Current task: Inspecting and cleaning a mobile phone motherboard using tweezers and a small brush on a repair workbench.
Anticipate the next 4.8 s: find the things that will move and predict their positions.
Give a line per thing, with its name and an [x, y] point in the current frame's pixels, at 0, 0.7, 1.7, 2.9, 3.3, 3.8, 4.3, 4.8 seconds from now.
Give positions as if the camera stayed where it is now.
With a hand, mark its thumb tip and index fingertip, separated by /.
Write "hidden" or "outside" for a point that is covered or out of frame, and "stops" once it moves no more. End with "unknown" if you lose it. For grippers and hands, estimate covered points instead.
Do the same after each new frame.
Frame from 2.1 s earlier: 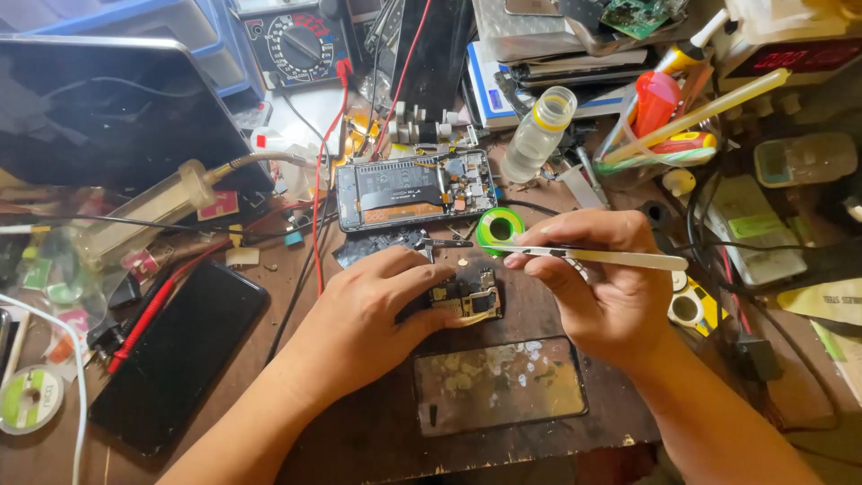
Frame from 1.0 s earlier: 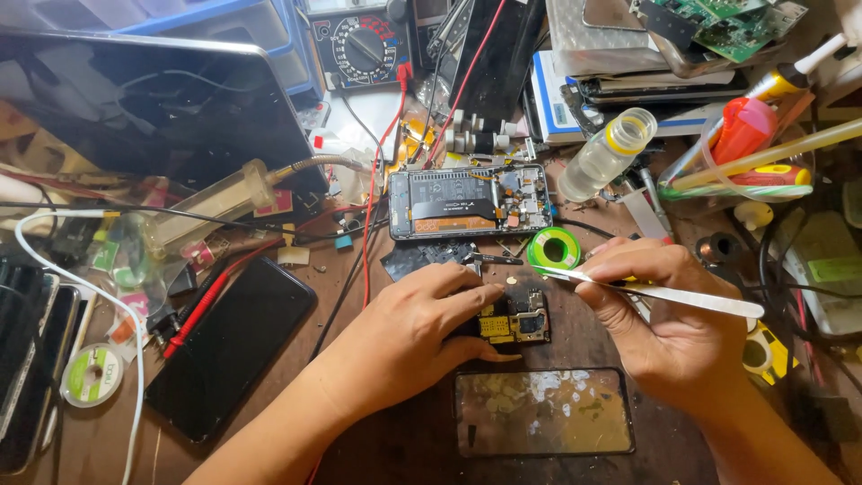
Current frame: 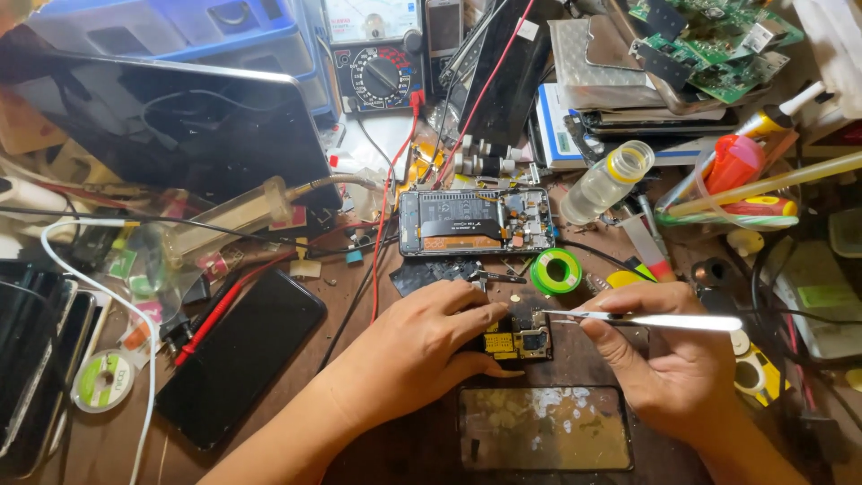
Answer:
metal tweezers: [640, 319] [639, 307] [632, 307] [628, 306] [618, 308] [610, 310] stops
right hand: [593, 325]/[611, 303] [586, 315]/[599, 300] [582, 309]/[592, 298] [580, 314]/[593, 299] [571, 317]/[581, 301] [566, 320]/[578, 301] stops

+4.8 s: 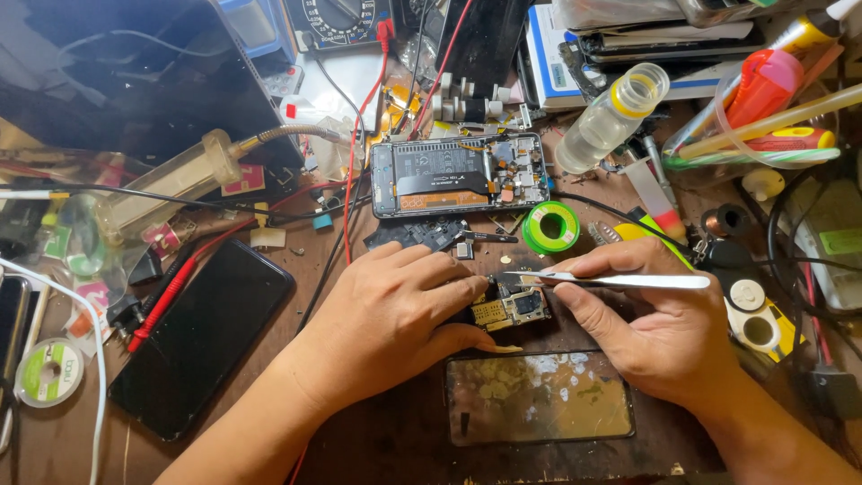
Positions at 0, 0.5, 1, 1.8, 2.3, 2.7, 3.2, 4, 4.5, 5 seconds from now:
metal tweezers: [607, 280] [602, 285] [599, 286] [599, 286] [597, 286] [606, 284] [646, 251] [641, 247] [675, 226] [626, 238]
left hand: [496, 341]/[480, 288] [494, 342]/[479, 290] [492, 340]/[479, 288] [494, 342]/[479, 289] [494, 342]/[480, 287] [492, 341]/[482, 287] [495, 337]/[479, 293] [297, 184]/[327, 247] [319, 186]/[344, 254] [323, 187]/[346, 256]
right hand: [564, 291]/[570, 267] [559, 289]/[567, 276] [559, 289]/[566, 273] [559, 289]/[564, 272] [556, 290]/[560, 276] [564, 294]/[570, 271] [612, 263]/[605, 235] [627, 230]/[629, 214] [666, 226]/[655, 178] [616, 240]/[612, 223]

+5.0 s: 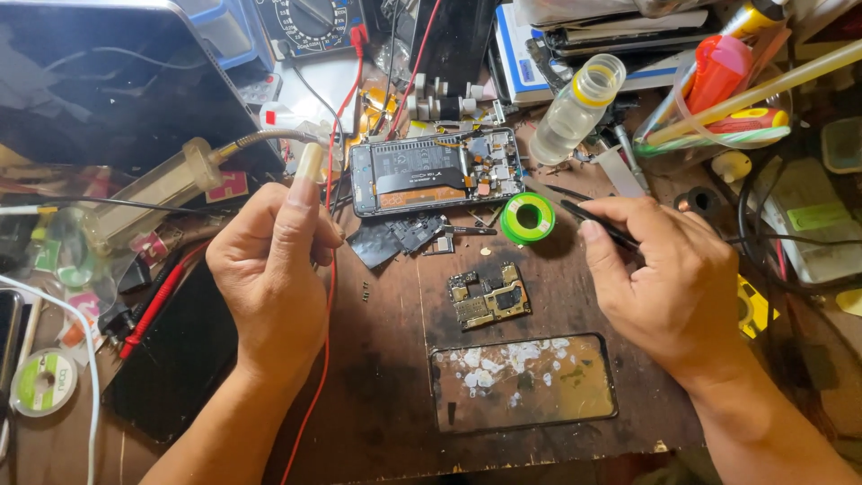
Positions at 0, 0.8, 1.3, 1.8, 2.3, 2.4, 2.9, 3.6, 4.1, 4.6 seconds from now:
metal tweezers: [595, 221] [579, 228] [578, 234] [576, 237] [569, 235] stops
phone motherboard: [489, 298] [489, 298] [489, 298] [489, 298] [489, 298] [489, 298] [489, 303] [504, 290] stops
left hand: [303, 186]/[329, 253] [312, 190]/[341, 248] [317, 193]/[343, 252] [317, 193]/[345, 254] [318, 197]/[345, 254] [321, 200]/[349, 255] [355, 207]/[372, 260] [476, 330]/[485, 257] [482, 337]/[492, 257] [476, 331]/[485, 259]
right hand: [595, 226]/[590, 210] [584, 235]/[582, 217] [575, 242]/[580, 221] [568, 245]/[579, 223] [564, 243]/[582, 223] [538, 279]/[548, 244] [517, 321]/[515, 280] [528, 333]/[572, 293] [530, 342]/[587, 299] [526, 348]/[591, 306]

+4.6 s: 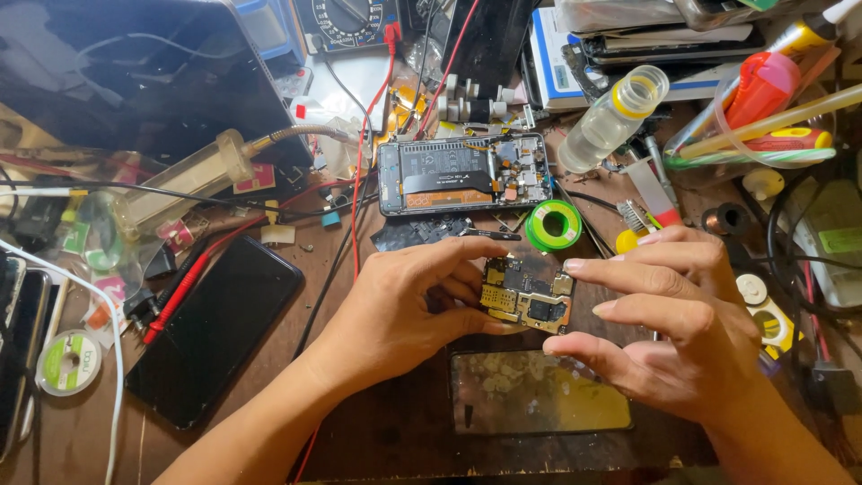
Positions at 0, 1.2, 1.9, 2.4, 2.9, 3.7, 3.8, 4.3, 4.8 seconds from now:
phone motherboard: [527, 294] [526, 286] [525, 287] [516, 295] [515, 299] [515, 272] [517, 275] [516, 282] [518, 285]
white toothbrush: [637, 218] [637, 218] [637, 218] [637, 218] [681, 261] [576, 229] [579, 234] [590, 236] [576, 248]
left hand: [497, 329]/[509, 258] [501, 326]/[504, 258] [497, 324]/[501, 259] [498, 338]/[498, 271] [499, 346]/[491, 281] [496, 317]/[487, 246] [499, 320]/[484, 254] [500, 324]/[492, 261] [499, 329]/[494, 266]
right hand: [547, 349]/[618, 310] [548, 327]/[599, 289] [541, 330]/[595, 297] [741, 185]/[755, 210] [673, 270]/[697, 273] [575, 219]/[587, 228] [582, 223]/[590, 234] [590, 227]/[592, 240] [569, 245]/[573, 249]

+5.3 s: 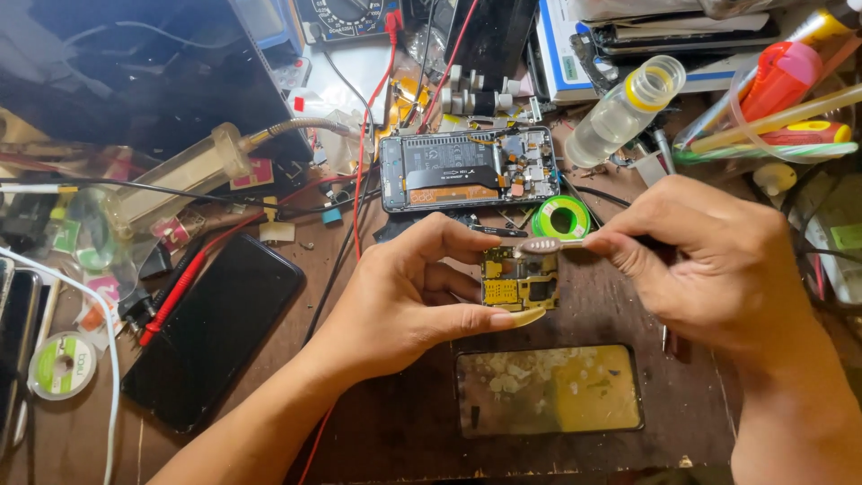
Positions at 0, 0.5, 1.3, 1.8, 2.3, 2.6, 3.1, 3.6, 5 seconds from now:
phone motherboard: [520, 279] [522, 268] [522, 269] [521, 271] [521, 269] [521, 268] [521, 268] [524, 268] [523, 317]
white toothbrush: [606, 242] [639, 247] [633, 253] [629, 253] [628, 253] [623, 253] [631, 248] [636, 244] [680, 283]
left hand: [503, 324]/[492, 259] [486, 305]/[485, 235] [493, 308]/[483, 245] [493, 304]/[485, 247] [492, 300]/[483, 245] [489, 292]/[486, 242] [480, 270]/[489, 239] [478, 269]/[491, 235] [510, 315]/[494, 297]
right hand: [597, 235]/[597, 244] [553, 324]/[561, 221] [552, 316]/[561, 228] [552, 316]/[558, 231] [554, 311]/[560, 230] [554, 307]/[561, 231] [554, 311]/[560, 231] [555, 306]/[559, 231] [643, 282]/[642, 229]

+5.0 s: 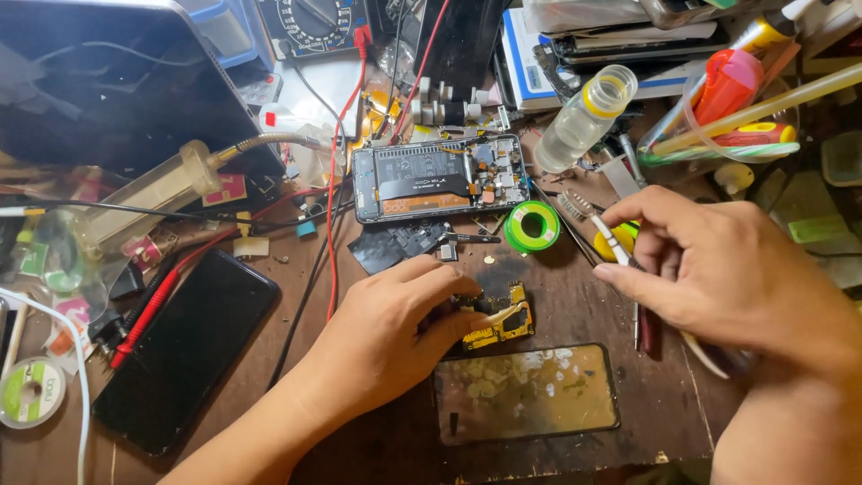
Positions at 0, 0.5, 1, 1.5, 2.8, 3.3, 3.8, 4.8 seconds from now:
white toothbrush: [641, 280] [615, 304] stops
yellow bottle cap: [613, 244] [616, 241] [615, 228] [655, 78] [602, 102] [563, 111] [626, 86] [640, 84]
clear plastic bottle with yellow collar: [583, 120] [583, 120] [583, 120] [583, 120] [573, 141] [564, 149] [588, 149] [597, 147]
left hand: [484, 318]/[467, 301] [485, 321]/[469, 302] [487, 322]/[469, 299] [479, 304]/[460, 292] stops
right hand: [613, 281]/[611, 229] [617, 249]/[613, 210] [620, 251]/[607, 212] [657, 101]/[646, 38] [574, 128]/[607, 83] [524, 123]/[569, 94] [611, 87]/[619, 73] [655, 74]/[625, 67]

